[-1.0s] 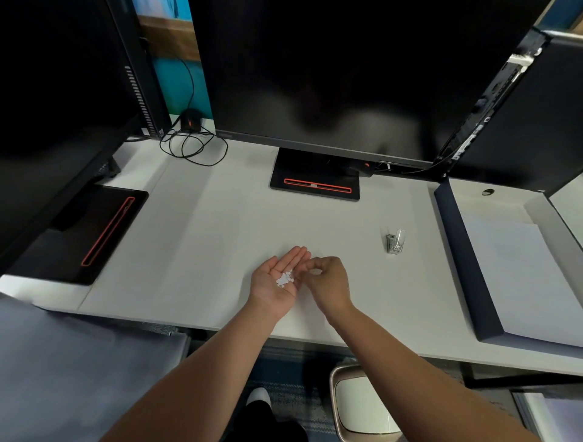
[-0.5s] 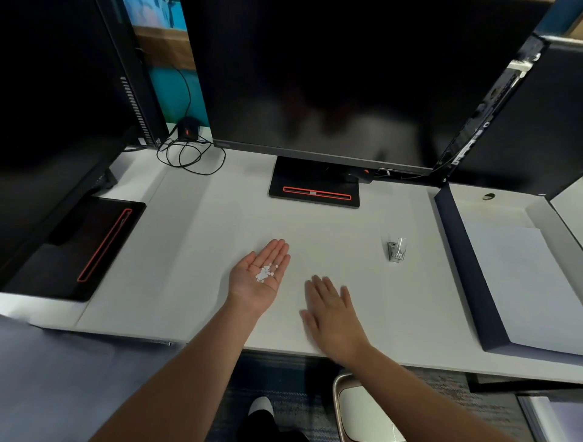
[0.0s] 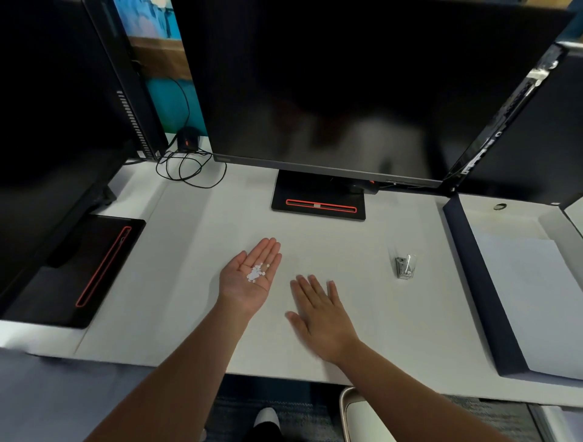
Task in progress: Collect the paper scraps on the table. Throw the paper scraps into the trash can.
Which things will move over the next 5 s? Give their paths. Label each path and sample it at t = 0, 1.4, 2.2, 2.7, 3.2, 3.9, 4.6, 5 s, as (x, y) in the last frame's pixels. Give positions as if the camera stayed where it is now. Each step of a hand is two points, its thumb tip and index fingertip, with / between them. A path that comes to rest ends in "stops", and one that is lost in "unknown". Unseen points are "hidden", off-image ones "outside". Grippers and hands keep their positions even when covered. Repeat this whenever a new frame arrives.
white paper scraps: (256, 272) (284, 262) (351, 319) (434, 426) (383, 411) (347, 416) (364, 425) hidden
white trash can swing lid: (368, 426) (368, 426) (368, 426) (368, 426) (368, 426) (380, 417) (390, 420) (388, 421)
left hand: (251, 253)/(273, 243) (283, 243)/(306, 240) (355, 295)/(380, 298) (440, 395)/(478, 416) (393, 393)/(410, 406) (352, 403)/(365, 416) (365, 404)/(363, 415) (366, 416)/(365, 422)
right hand: (291, 309)/(296, 277) (335, 297)/(343, 280) (393, 331)/(388, 324) (462, 438)/(458, 438) outside/(424, 441) (376, 436)/(407, 420) outside/(405, 424) outside/(405, 425)

